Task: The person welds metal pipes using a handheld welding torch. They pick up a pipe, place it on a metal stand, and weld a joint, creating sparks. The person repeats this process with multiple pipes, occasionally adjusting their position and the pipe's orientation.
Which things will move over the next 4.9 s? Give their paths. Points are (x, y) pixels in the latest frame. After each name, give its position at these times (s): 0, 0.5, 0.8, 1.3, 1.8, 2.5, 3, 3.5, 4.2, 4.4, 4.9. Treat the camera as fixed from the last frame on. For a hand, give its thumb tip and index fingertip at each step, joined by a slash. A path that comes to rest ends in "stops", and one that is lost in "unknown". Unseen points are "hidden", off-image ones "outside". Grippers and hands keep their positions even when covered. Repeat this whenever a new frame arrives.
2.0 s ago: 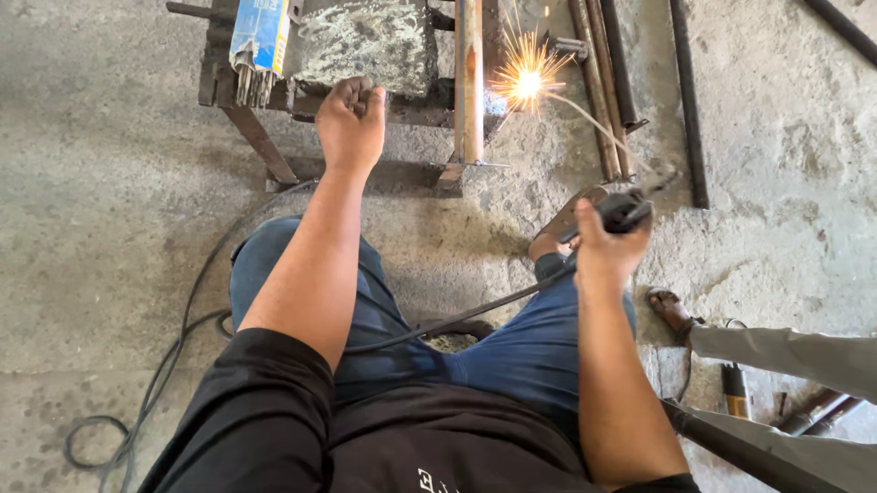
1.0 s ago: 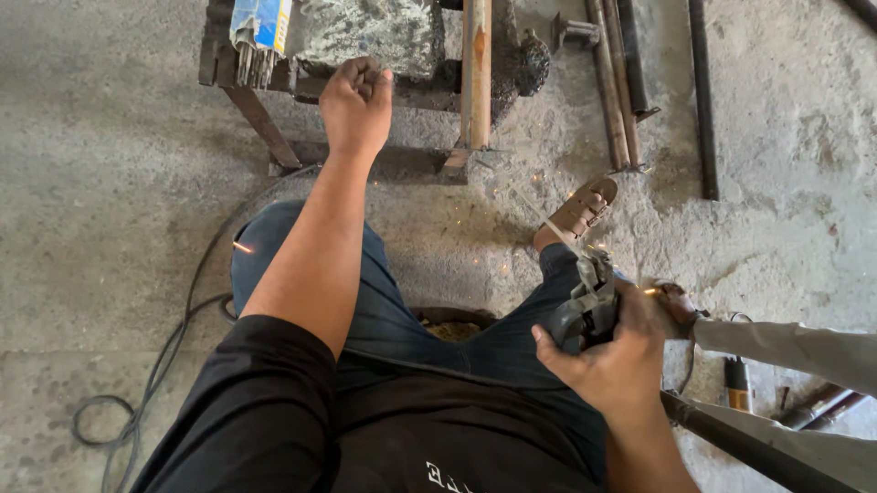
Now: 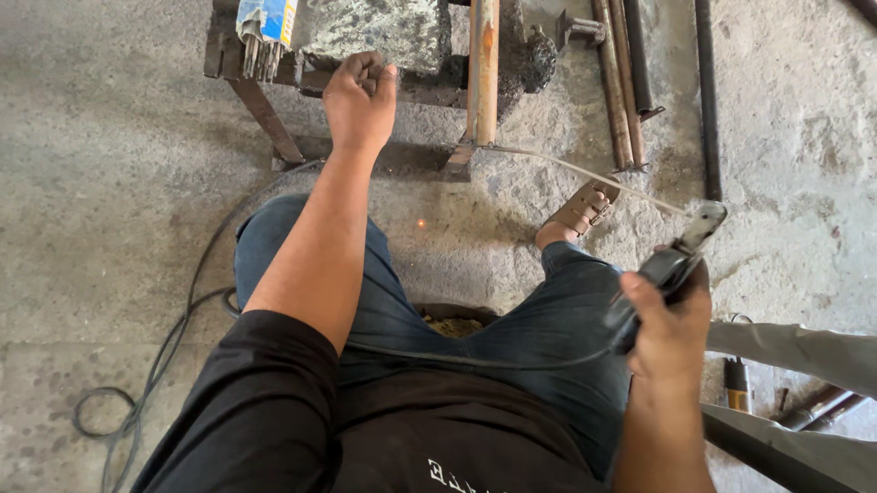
black welding electrode holder with rod: (666, 274) (550, 329) (651, 294) (620, 302) (588, 328) (569, 316) (583, 306) (639, 301) (568, 311) stops
right hand: (628, 278)/(650, 260) (515, 342)/(575, 296) (608, 298)/(635, 279) (573, 318)/(608, 288) (538, 342)/(605, 300) (518, 333)/(576, 282) (535, 321)/(586, 284) (602, 306)/(636, 286) (515, 330)/(579, 287) (513, 330)/(571, 287) (513, 329)/(571, 291)

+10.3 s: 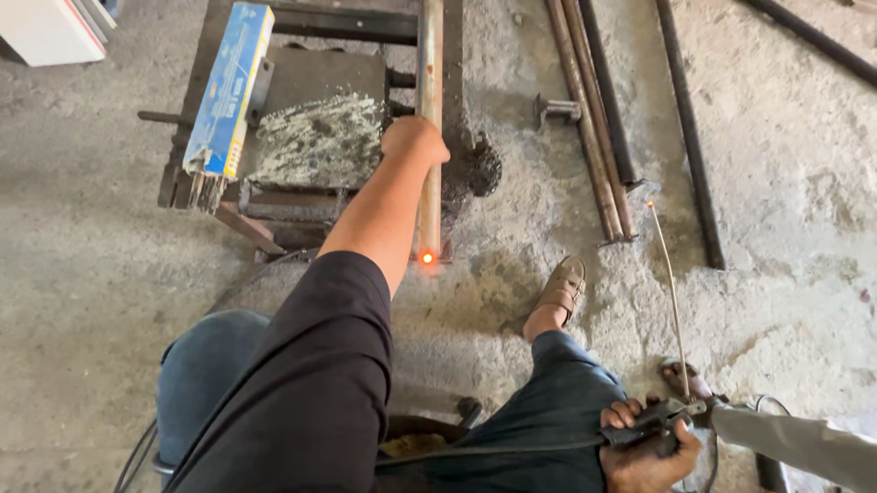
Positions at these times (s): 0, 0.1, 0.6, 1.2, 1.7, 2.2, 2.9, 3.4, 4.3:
black welding electrode holder with rod: (655, 422) (651, 424) (633, 422) (653, 448) (642, 480) (603, 447) (636, 413) (632, 406) (626, 385)
rusty light metal pipe: (430, 116) (433, 123) (450, 125) (579, 108) (636, 222) stops
left hand: (443, 161)/(420, 139) (444, 174)/(421, 159) (443, 221)/(426, 221) (521, 204)/(508, 192) (604, 186)/(577, 163) (477, 250)/(475, 243) (321, 235)/(327, 229) (326, 238)/(330, 230) (320, 226)/(324, 216)
right hand: (683, 427)/(652, 404) (681, 429)/(649, 405) (665, 430)/(637, 399) (681, 463)/(655, 423) outside/(652, 456) (636, 440)/(623, 428) (670, 393)/(641, 392) (646, 387)/(634, 382) (655, 361)/(635, 371)

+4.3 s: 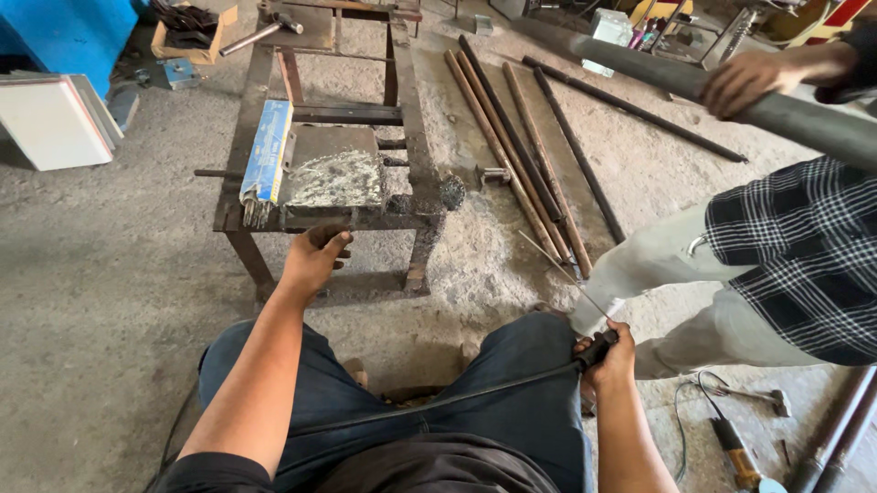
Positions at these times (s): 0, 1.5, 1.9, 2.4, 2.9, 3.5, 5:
black welding electrode holder with rod: (598, 348) (587, 335) (573, 313) (554, 313) (564, 310) stops
dark gray metal pipe: (740, 103) (740, 103) (740, 103) (404, 151) (389, 146) (396, 156) (398, 169)
left hand: (346, 235)/(347, 233) (357, 254)/(359, 256) (416, 278)/(392, 279) (461, 284)/(410, 270) (422, 265)/(403, 253) (412, 235)/(399, 246) (402, 232)/(389, 251)
right hand: (612, 321)/(601, 335) (594, 304)/(592, 319) (579, 286)/(575, 293) (556, 289)/(556, 294) (566, 287)/(568, 295) (563, 296)/(564, 306) (564, 288)/(566, 298)

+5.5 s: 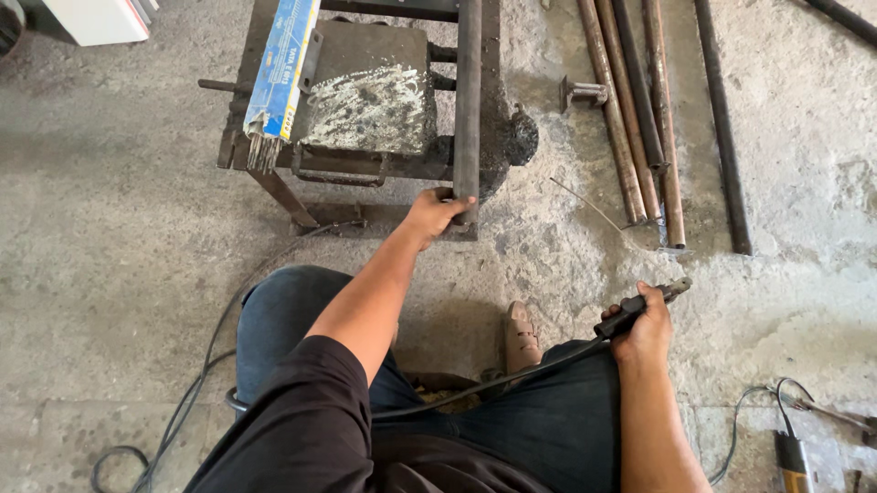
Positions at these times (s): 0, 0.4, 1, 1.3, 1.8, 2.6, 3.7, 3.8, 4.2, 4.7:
black welding electrode holder with rod: (630, 312) (629, 315) (630, 313) (628, 314) (632, 320) (637, 320) (631, 332) (629, 333) (664, 318) (629, 337)
dark gray metal pipe: (469, 93) (468, 88) (459, 87) (446, 176) stops
small flat metal plate with holes: (312, 60) (312, 60) (312, 60) (312, 60) (312, 60) (316, 60) (356, 175) (360, 178) (468, 252) (473, 231)
left hand: (471, 198)/(461, 198) (468, 194)/(464, 195) (469, 198)/(463, 202) (452, 176)/(435, 188) (316, 101)/(307, 97) (311, 101)/(311, 103) (341, 191)/(332, 183) (351, 196)/(343, 190) (436, 245)/(437, 241) (448, 233)/(447, 230)
right hand: (644, 285)/(640, 295) (642, 289)/(639, 298) (642, 286)/(641, 294) (640, 287)/(638, 296) (642, 294)/(635, 304) (645, 295)/(639, 303) (641, 305)/(639, 317) (639, 306)/(637, 319) (635, 309)/(668, 300) (570, 357)/(656, 304)

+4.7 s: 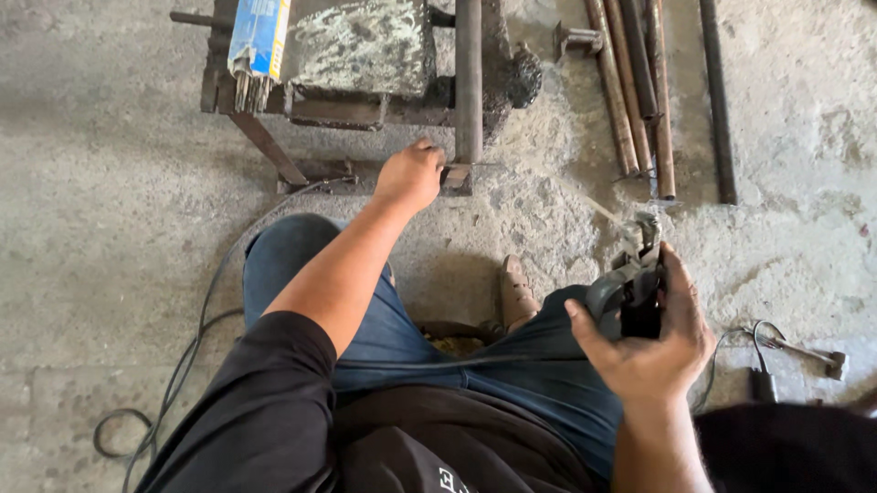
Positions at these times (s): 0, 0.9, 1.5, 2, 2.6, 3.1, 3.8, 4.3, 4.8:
black welding electrode holder with rod: (636, 281) (608, 284) (608, 281) (596, 281) (595, 280) (593, 292) (587, 288) stops
right hand: (573, 301)/(668, 246) (551, 308)/(627, 249) (557, 302)/(630, 246) (542, 302)/(618, 249) (543, 298)/(621, 251) (541, 316)/(619, 261) (536, 310)/(610, 259) stops

